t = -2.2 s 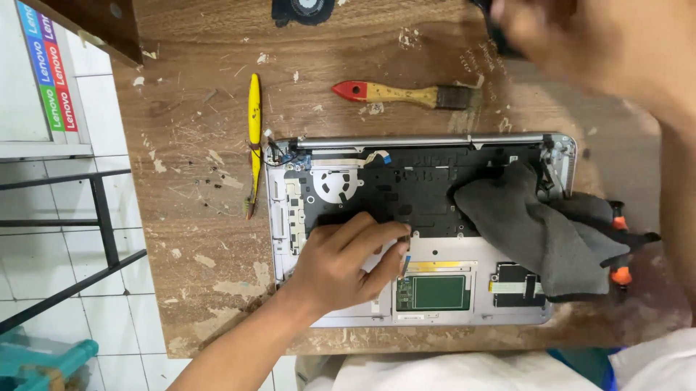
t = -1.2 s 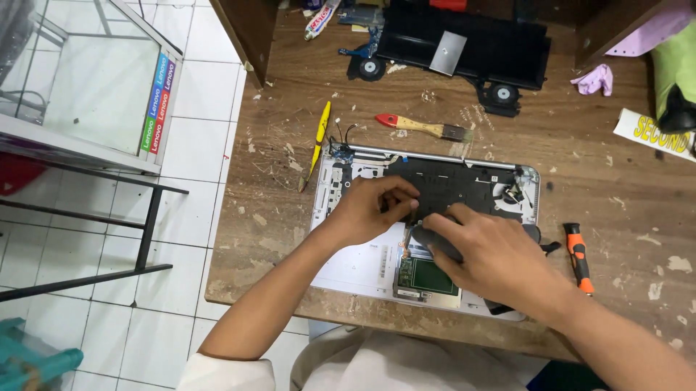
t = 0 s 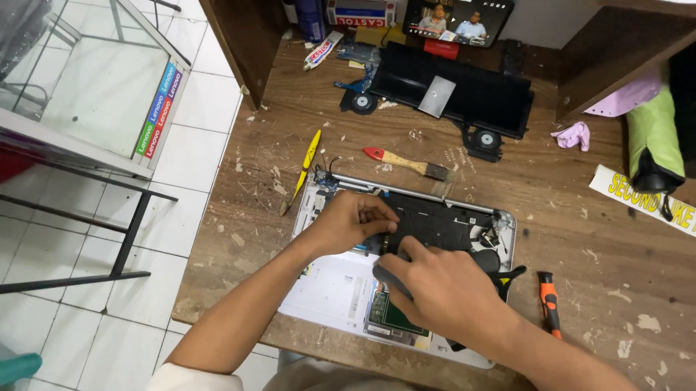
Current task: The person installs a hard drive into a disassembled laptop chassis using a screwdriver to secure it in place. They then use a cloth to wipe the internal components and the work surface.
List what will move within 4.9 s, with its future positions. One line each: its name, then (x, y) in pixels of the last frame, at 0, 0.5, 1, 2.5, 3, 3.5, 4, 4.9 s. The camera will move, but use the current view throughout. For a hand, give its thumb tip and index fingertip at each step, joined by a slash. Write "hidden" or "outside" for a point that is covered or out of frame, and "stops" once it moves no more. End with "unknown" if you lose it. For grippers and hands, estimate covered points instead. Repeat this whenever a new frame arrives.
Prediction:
dark gray and yellow cloth: (473, 272) (475, 267) (480, 261) (468, 265) (469, 266) (466, 260) (475, 253) (460, 242)
left hand: (396, 227)/(398, 224) (393, 220)/(395, 217) (393, 216)/(395, 216) (392, 208)/(396, 204) (389, 211)/(394, 207) (387, 210)/(392, 205) (388, 208)/(392, 202) (385, 209)/(393, 199)
right hand: (388, 289)/(387, 266) (383, 289)/(388, 271) (383, 276)/(392, 258) (385, 287)/(380, 279) (391, 289)/(377, 276) (390, 282)/(375, 272) (390, 272)/(378, 253) (411, 263)/(402, 230)

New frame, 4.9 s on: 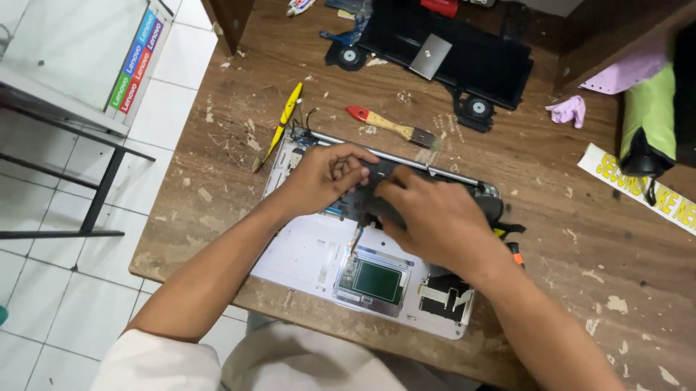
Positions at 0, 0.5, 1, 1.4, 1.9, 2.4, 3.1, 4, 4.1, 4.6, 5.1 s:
dark gray and yellow cloth: (440, 206) (445, 232) (423, 280) (437, 239) (440, 239) (441, 237) (425, 276) (402, 280) (394, 285) (412, 263) (422, 227)
left hand: (366, 171)/(376, 162) (365, 189)/(363, 182) (357, 240)/(352, 243) (352, 225)/(346, 230) (349, 224)/(347, 231) (357, 216)/(354, 227) (355, 255)/(350, 261) (333, 288)/(310, 310) (336, 291)/(311, 309) (330, 288)/(314, 303) (332, 290)/(324, 301)
right hand: (388, 229)/(382, 195) (421, 232)/(416, 201) (391, 292)/(384, 264) (357, 261)/(365, 258) (366, 257)/(367, 255) (368, 264)/(360, 252) (389, 265)/(379, 241) (358, 263)/(349, 248) (357, 275)/(343, 265) (341, 287)/(344, 276) (362, 194)/(365, 183)

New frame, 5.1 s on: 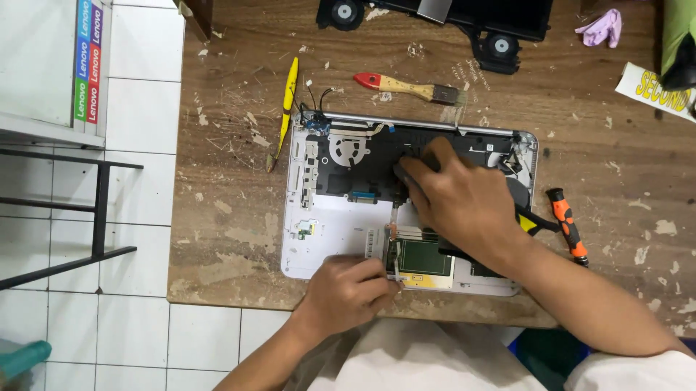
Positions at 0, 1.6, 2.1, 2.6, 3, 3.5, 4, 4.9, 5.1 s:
dark gray and yellow cloth: (478, 201) (478, 214) (484, 212) (452, 199) (456, 181) (423, 158) (413, 140) (416, 154) (417, 145)
right hand: (406, 177)/(405, 164) (408, 188)/(402, 172) (407, 185)/(397, 175) (415, 181)/(412, 162) (425, 159)/(425, 142) (369, 143)/(365, 124) (354, 129)/(348, 112) (363, 138)/(359, 116) (361, 141)/(354, 119)

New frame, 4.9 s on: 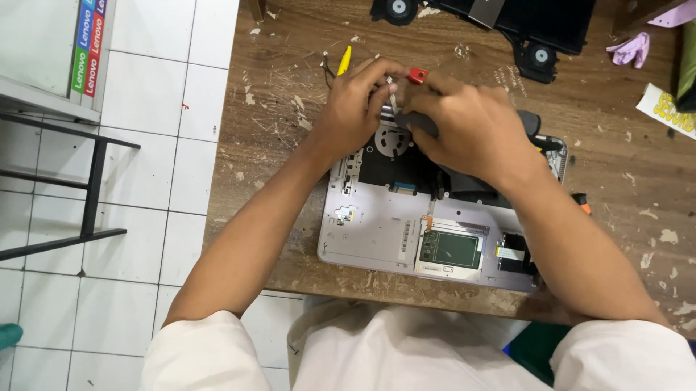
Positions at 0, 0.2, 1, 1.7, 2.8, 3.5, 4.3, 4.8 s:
dark gray and yellow cloth: (468, 147) (467, 139) (470, 148) (538, 169) (499, 178) (536, 179) (509, 171) (510, 165)
left hand: (391, 83)/(404, 78) (393, 82)/(408, 75) (370, 103)/(411, 49) (404, 109)/(412, 112) (412, 147)/(434, 134) (412, 148)/(433, 130) (431, 128)/(425, 131) (432, 132)/(425, 131)
right hand: (416, 127)/(413, 105) (411, 130)/(407, 109) (424, 116)/(425, 98) (504, 132)/(494, 119) (462, 132)/(459, 116) (501, 147)/(495, 138) (466, 153)/(469, 139) (457, 158)/(459, 141)

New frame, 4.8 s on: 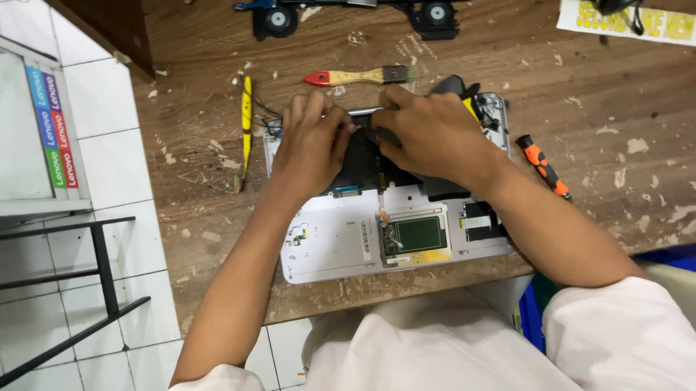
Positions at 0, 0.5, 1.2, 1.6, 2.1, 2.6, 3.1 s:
dark gray and yellow cloth: (435, 136) (610, 118) (573, 108) (580, 119) (575, 129) (585, 100) (594, 104)
right hand: (381, 147)/(380, 129) (584, 72)/(589, 59) (514, 87)/(513, 77) (523, 95)/(521, 84) (525, 137)/(518, 132) (542, 81)/(541, 75) (559, 77)/(561, 71)

